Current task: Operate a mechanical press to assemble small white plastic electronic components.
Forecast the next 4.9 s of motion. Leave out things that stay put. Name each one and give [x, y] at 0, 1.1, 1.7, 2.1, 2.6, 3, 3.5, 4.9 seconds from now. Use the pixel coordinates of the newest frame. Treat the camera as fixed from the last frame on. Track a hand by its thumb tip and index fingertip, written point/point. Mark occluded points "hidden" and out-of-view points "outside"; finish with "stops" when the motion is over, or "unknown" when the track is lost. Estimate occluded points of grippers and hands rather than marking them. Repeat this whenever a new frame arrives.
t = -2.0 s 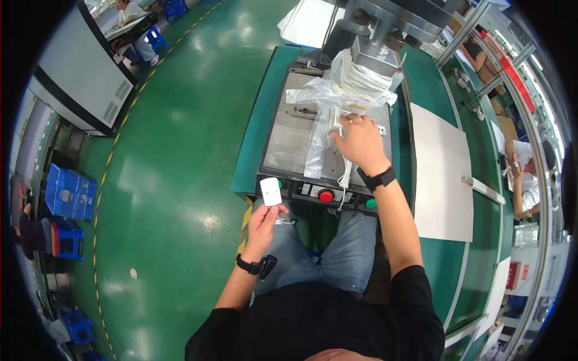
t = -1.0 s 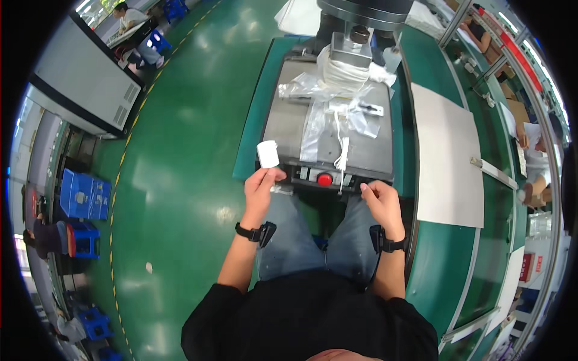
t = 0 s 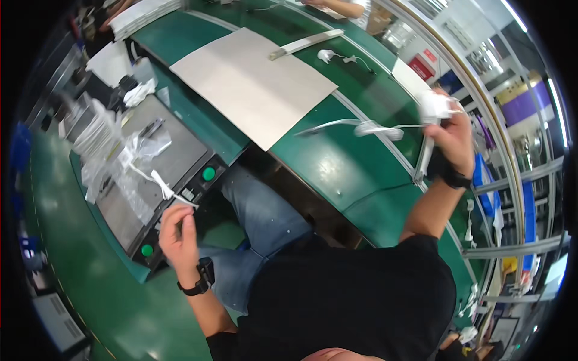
white charger with cable: [126, 156] [126, 156] [127, 158] [149, 248] [150, 257] [133, 243] [159, 185] hidden
white charger with cable: [325, 56] [335, 63] [234, 146] [129, 147] [129, 151] stops
left hand: [189, 216]/[189, 209] [150, 218]/[149, 213] [131, 166]/[143, 160] [168, 254]/[176, 248] [166, 264]/[171, 257] [146, 252]/[153, 245] [182, 232]/[174, 215] [199, 237]/[204, 237]
right hand: [426, 131]/[425, 100] [341, 65]/[338, 58] [263, 135]/[256, 142] [134, 153]/[137, 147] [138, 175]/[133, 151] [211, 169]/[206, 182] [165, 221]/[150, 187] [314, 60]/[319, 53]

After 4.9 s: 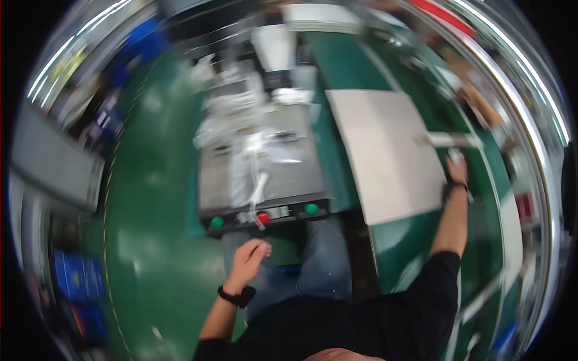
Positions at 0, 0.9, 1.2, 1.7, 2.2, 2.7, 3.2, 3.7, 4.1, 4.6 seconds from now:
white charger with cable: [254, 143] [252, 153] [234, 229] [220, 237] [212, 212] [248, 218] [517, 259] hidden hidden hidden
white charger with cable: [454, 156] [300, 177] [259, 137] [254, 141] [250, 146] [250, 146] [250, 146] [250, 146] [250, 146] [254, 141]
left hand: [264, 246]/[268, 248] [251, 167]/[264, 172] [238, 243]/[250, 242] [225, 251]/[234, 250] [216, 225]/[225, 222] [251, 236]/[254, 232] [223, 202]/[231, 204] [223, 194]/[227, 195] [232, 195]/[234, 193] [233, 196]/[236, 192]
right hand: [446, 156]/[452, 151] [311, 181]/[317, 187] [262, 145]/[266, 142] [250, 159]/[255, 141] [328, 185]/[323, 207] [251, 249]/[247, 209] [510, 267]/[520, 249] [490, 267]/[495, 261] [332, 171]/[329, 170] [257, 156]/[266, 157]

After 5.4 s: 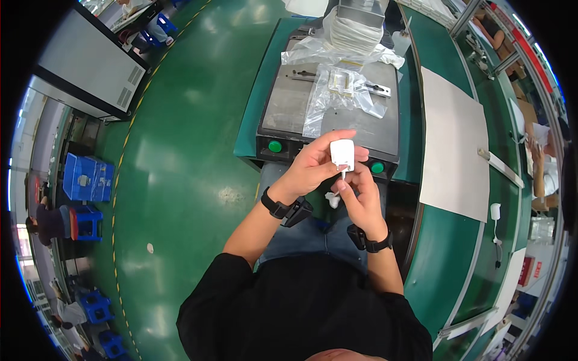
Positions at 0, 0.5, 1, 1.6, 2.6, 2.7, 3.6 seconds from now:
white charger with cable: [342, 153] [348, 160] [357, 159] [346, 175] outside outside hidden
white charger with cable: [495, 211] [495, 211] [495, 211] [495, 211] [495, 211] [495, 211] [431, 176]
left hand: [344, 163]/[353, 130] [348, 167]/[359, 141] [351, 170]/[355, 131] [346, 198]/[356, 146] [333, 181]/[342, 172] [332, 179]/[341, 171] [336, 173]/[339, 170]
right hand: [340, 181]/[341, 175] [336, 182]/[361, 164] [356, 177]/[344, 179] [361, 188]/[345, 200] outside [478, 334]/[480, 334] [440, 189]/[429, 182]

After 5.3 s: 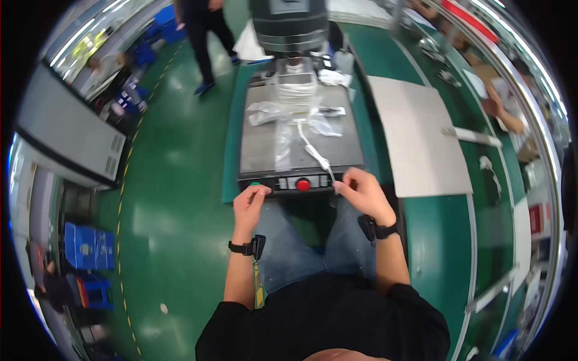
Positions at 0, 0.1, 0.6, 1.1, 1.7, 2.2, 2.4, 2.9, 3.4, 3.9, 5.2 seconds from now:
white charger with cable: [299, 118] [299, 118] [299, 118] [299, 118] [293, 135] [246, 198] [242, 191] [241, 175] [329, 159] [519, 311] hidden
white charger with cable: [485, 162] [485, 162] [485, 162] [487, 183] [325, 140] [299, 111] stops
left hand: [259, 191]/[263, 190] [267, 191]/[271, 190] [284, 181]/[288, 179] [294, 132]/[295, 130] [293, 153]/[303, 158] [259, 213]/[268, 213] [255, 205]/[263, 203] [252, 189]/[260, 189] [321, 205]/[322, 192] [320, 205]/[325, 198] [292, 124]/[293, 122]
right hand: [340, 183]/[347, 187] [355, 176]/[369, 178] [497, 175]/[497, 162] [490, 184]/[494, 180] [351, 145]/[347, 152] [299, 124]/[307, 120] [298, 130]/[305, 117] [357, 173]/[353, 189] [326, 184]/[331, 158] [512, 311]/[524, 305] [515, 209]/[514, 196]

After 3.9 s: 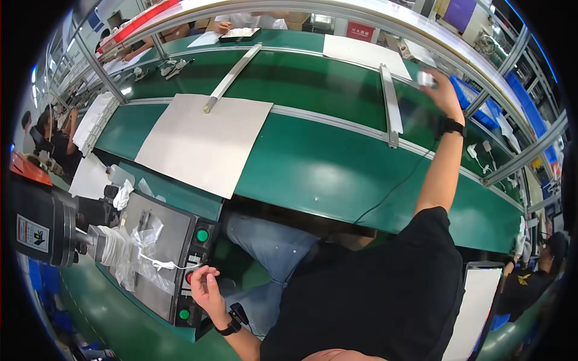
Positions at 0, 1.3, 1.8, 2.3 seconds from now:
white charger with cable: [132, 253] [132, 253] [141, 290] [193, 326]
white charger with cable: hidden [300, 50] [144, 234] [137, 244]
left hand: [210, 274]/[206, 267] [143, 259]/[143, 256] [159, 284]/[163, 283] [212, 319]/[217, 315]
right hand: [421, 88]/[423, 71] [304, 61]/[295, 57] [148, 232]/[154, 236] [149, 256]/[139, 244]

